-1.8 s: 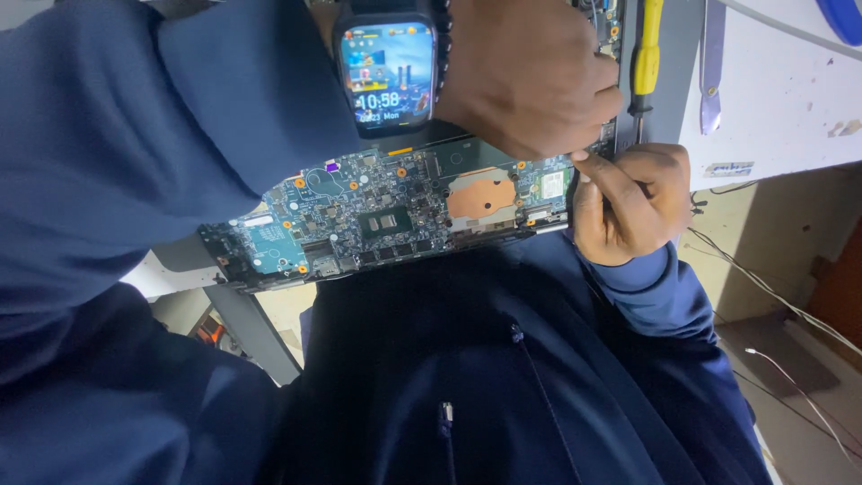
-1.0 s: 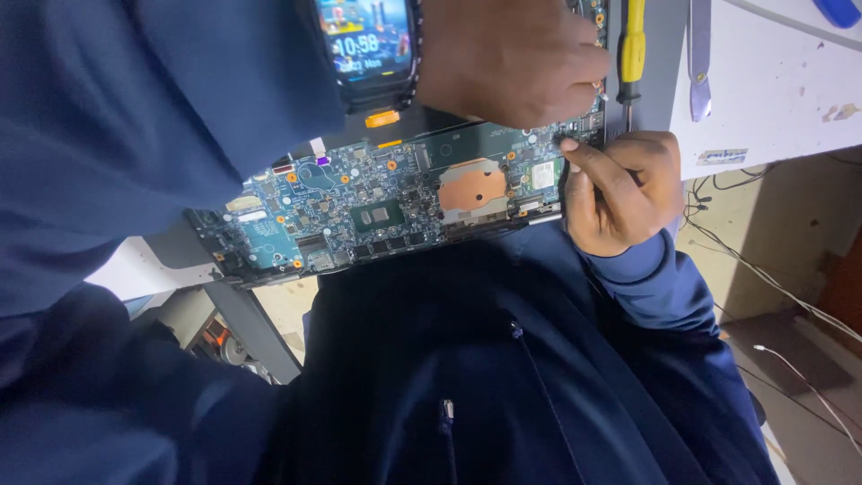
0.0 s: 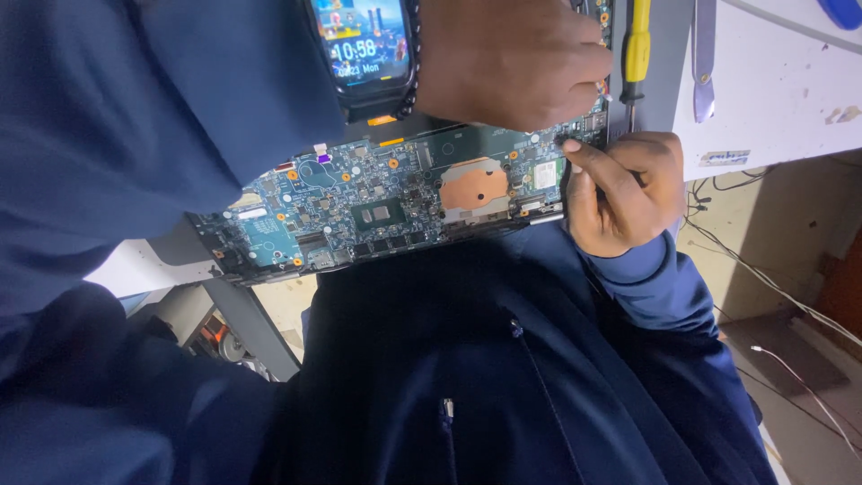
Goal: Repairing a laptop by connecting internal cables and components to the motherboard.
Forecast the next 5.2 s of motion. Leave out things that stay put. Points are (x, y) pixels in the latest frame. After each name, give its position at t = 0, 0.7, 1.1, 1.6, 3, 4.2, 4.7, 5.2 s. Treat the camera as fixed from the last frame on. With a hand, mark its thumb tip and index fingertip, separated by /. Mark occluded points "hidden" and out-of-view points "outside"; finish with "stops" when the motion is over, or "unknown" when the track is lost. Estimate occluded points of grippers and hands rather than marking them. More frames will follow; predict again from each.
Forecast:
left hand: (545, 86)/(503, 101) (557, 87)/(520, 109) (525, 132)/(530, 109) (526, 124)/(523, 104) (516, 90)/(508, 106) (521, 89)/(516, 98) (520, 84)/(518, 97) (516, 89)/(499, 107)
right hand: (588, 154)/(565, 142) (587, 160)/(573, 141) (583, 159)/(570, 136) (570, 149)/(543, 120) (583, 165)/(557, 137) (552, 147)/(532, 110) (530, 141)/(531, 129) (531, 157)/(529, 131)

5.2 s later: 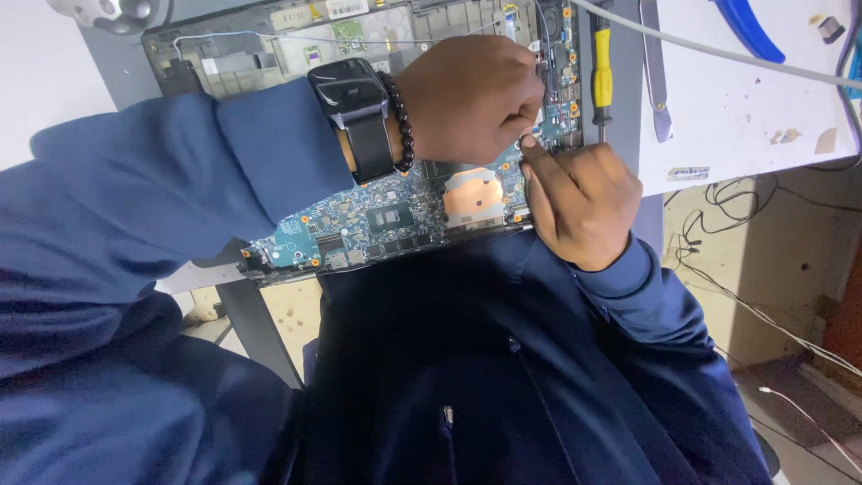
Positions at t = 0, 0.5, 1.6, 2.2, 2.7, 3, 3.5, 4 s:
short bent white ribbon cable: (535, 48) (534, 54) (530, 60) (531, 73) (535, 52) (538, 48) (535, 61) (532, 69)
left hand: (514, 116)/(501, 131) (530, 119)/(498, 125) (510, 124)/(497, 141) (503, 119)/(502, 150) (498, 125)/(502, 141) (507, 126)/(509, 140) (514, 125)/(516, 138) (495, 121)/(519, 131)
right hand: (529, 167)/(526, 145) (536, 171)/(530, 153) (534, 171)/(526, 152) (532, 167)/(524, 144) (526, 172)/(523, 146) (521, 174)/(523, 141) (534, 172)/(528, 144) (572, 178)/(561, 166)

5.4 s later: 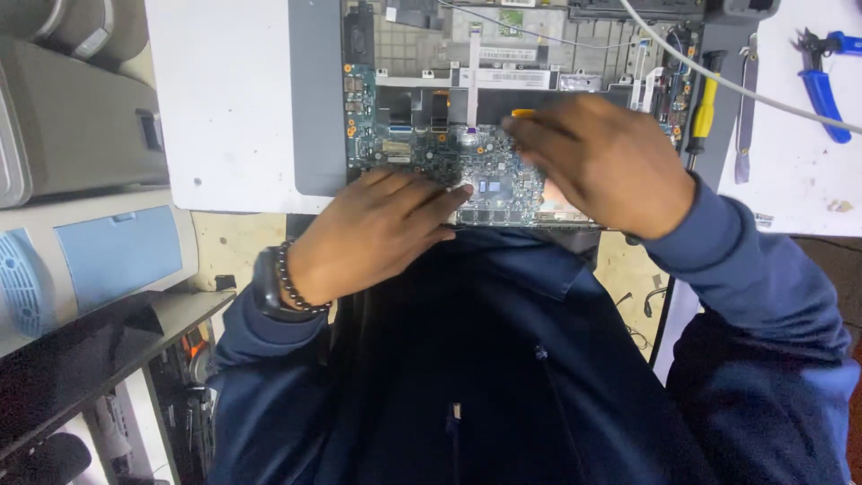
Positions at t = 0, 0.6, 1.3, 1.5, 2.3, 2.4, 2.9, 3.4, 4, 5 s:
long white ribbon cable with purple tabs: (473, 84) (475, 55) stops
left hand: (452, 236)/(465, 195) (453, 208)/(459, 189) (461, 160)/(468, 138) (456, 146)/(460, 122) (447, 137)/(444, 119) (449, 138)/(443, 122) (461, 150)/(457, 135) (475, 141)/(466, 135) (471, 144)/(461, 145) (470, 148)/(462, 142)
right hand: (526, 158)/(512, 130) (472, 123)/(470, 120) (480, 109)/(455, 109) (467, 115)/(463, 116) (466, 118)/(463, 105) (467, 113)/(462, 103) (478, 86)/(470, 95) (477, 98)/(465, 103) (487, 89)/(470, 106) (478, 98)/(465, 111)

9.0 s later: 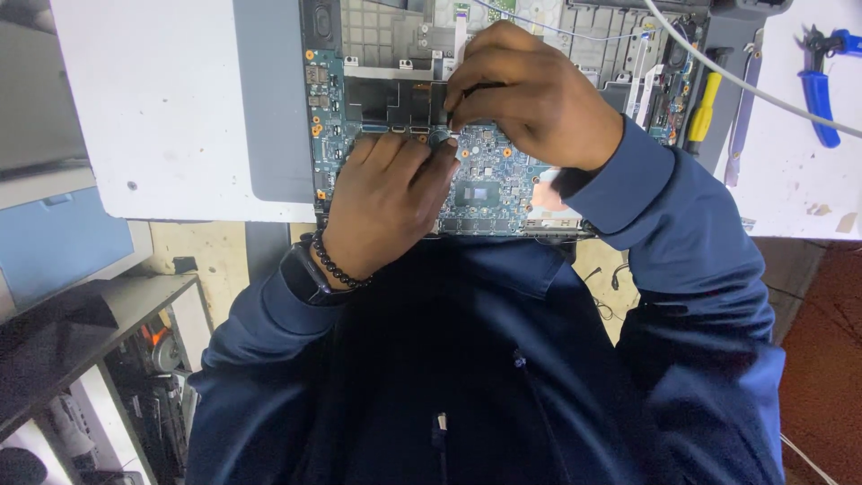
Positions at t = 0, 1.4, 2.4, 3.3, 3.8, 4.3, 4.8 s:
long white ribbon cable with purple tabs: (459, 47) (456, 53) (456, 65) (452, 63) (453, 58) stops
right hand: (469, 99)/(452, 119) (468, 99)/(455, 128) (464, 117)/(448, 113) (459, 112)/(447, 116) (460, 112)/(446, 113) (449, 118)/(440, 127) (454, 120)/(450, 124)

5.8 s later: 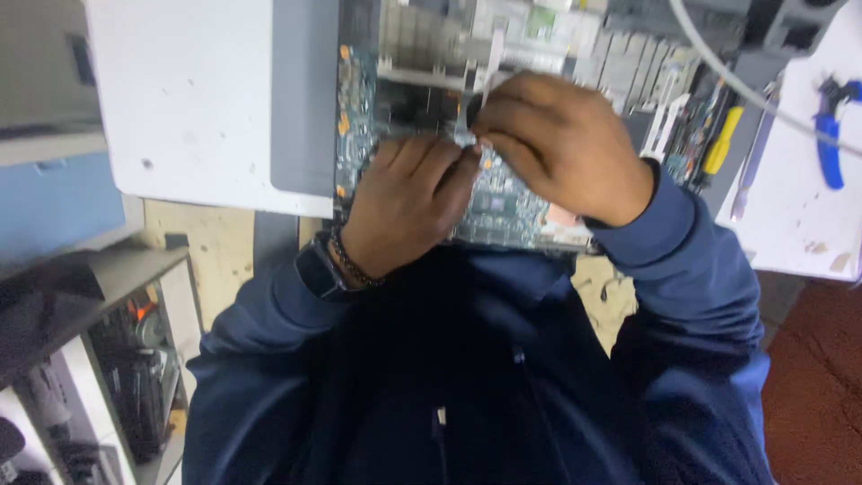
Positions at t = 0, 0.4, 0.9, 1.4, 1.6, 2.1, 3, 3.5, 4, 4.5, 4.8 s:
long white ribbon cable with purple tabs: (493, 65) (489, 81) (483, 86) (485, 84) (485, 83) (480, 83) (476, 77) (476, 80) stops
right hand: (482, 136)/(480, 128) (472, 129)/(479, 135) (477, 127)/(477, 125) (480, 134)/(493, 117) (480, 134)/(491, 116) (475, 130)/(495, 100) (471, 134)/(467, 104) (479, 132)/(495, 117) (476, 134)/(496, 116) (481, 131)/(494, 122) (480, 136)/(500, 117)

